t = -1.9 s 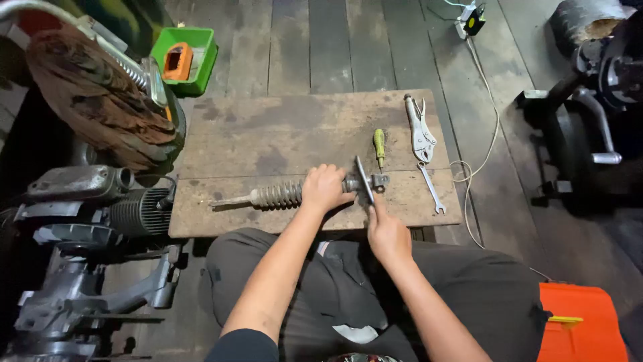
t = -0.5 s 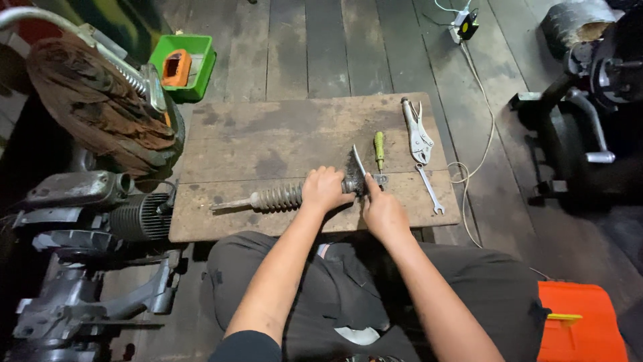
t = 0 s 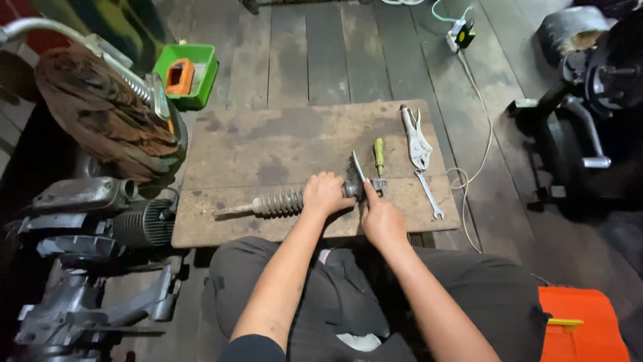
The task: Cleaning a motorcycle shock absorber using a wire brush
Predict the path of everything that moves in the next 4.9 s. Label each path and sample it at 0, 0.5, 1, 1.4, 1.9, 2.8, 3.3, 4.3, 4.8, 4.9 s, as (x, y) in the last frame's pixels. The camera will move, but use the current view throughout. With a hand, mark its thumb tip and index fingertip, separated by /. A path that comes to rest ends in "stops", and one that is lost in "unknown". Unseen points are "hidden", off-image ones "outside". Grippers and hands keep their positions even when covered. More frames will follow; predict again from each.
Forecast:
grey wire brush: (363, 181) (363, 182) (365, 184) (364, 184) (365, 185) (363, 185) (365, 185) (365, 185) (366, 184) (367, 195)
right hand: (368, 206)/(367, 183) (369, 208)/(365, 186) (370, 212)/(367, 188) (368, 210)/(366, 188) (369, 210)/(367, 188) (366, 212)/(364, 189) (369, 213)/(367, 190) (370, 213)/(368, 189) (369, 212)/(368, 188) (373, 225)/(371, 198)

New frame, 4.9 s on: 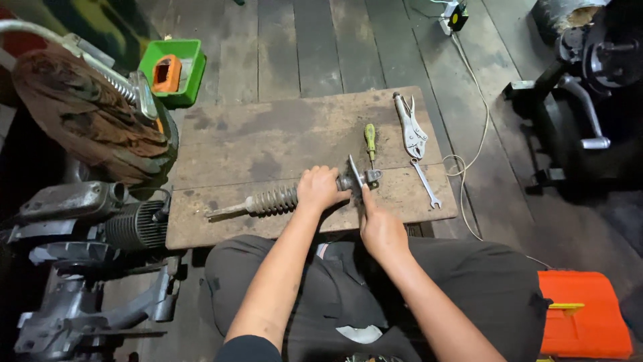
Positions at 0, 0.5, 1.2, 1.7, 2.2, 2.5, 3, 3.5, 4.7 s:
right hand: (368, 216)/(365, 188) (368, 216)/(365, 188) (369, 207)/(368, 182) (371, 209)/(368, 183) (366, 209)/(367, 185) (372, 220)/(369, 192) (369, 220)/(369, 191) (366, 220)/(365, 191) (357, 206)/(357, 179)

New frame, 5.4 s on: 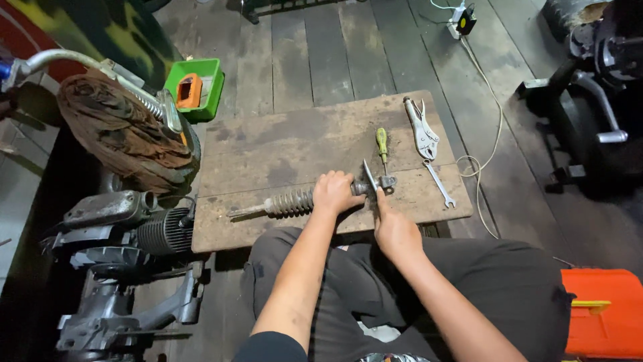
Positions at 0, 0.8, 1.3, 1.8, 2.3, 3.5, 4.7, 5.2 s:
grey wire brush: (375, 187) (373, 187) (376, 187) (373, 192) (377, 192) (373, 181) (377, 174) (376, 176)
right hand: (382, 219)/(379, 193) (377, 215)/(377, 188) (380, 219)/(380, 190) (381, 222)/(380, 195) (386, 222)/(382, 196) (383, 208)/(382, 184) (384, 197)/(384, 174) (383, 200)/(384, 177)

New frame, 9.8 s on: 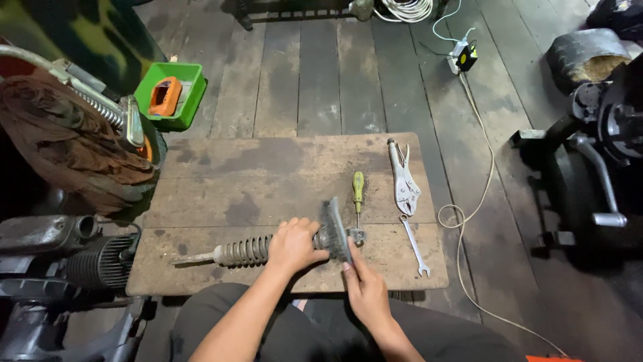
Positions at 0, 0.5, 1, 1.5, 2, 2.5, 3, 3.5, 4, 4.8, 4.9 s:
grey wire brush: (340, 237) (349, 233) (353, 233) (350, 234) (347, 235) (345, 236) (354, 234) (353, 233) (344, 237) (349, 238) (335, 242)
right hand: (347, 268)/(350, 239) (353, 264)/(359, 237) (355, 262)/(363, 234) (353, 264)/(358, 235) (352, 264)/(356, 236) (351, 265)/(356, 237) (356, 263)/(365, 236) (356, 263)/(364, 235) (348, 267)/(353, 239) (351, 266)/(358, 238) (342, 272)/(344, 243)

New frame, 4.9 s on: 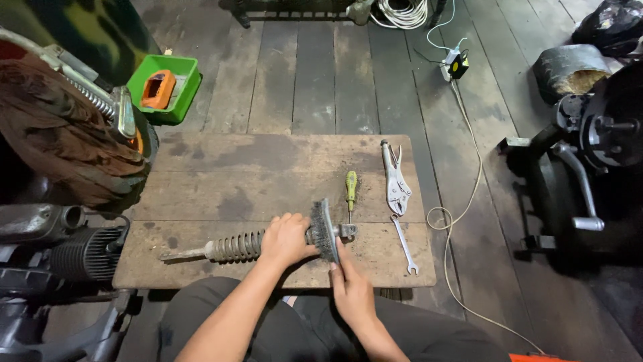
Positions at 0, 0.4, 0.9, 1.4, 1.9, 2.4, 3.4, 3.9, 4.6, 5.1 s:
grey wire brush: (328, 237) (327, 237) (332, 234) (347, 228) (348, 229) (339, 231) (328, 237) (341, 232) (330, 236) (341, 232)
right hand: (334, 267)/(337, 239) (335, 265)/(337, 239) (336, 263)/(342, 236) (348, 257)/(357, 232) (349, 257)/(358, 232) (340, 260)/(349, 232) (335, 267)/(339, 238) (343, 262)/(350, 236) (336, 266)/(339, 238) (343, 264)/(350, 236)

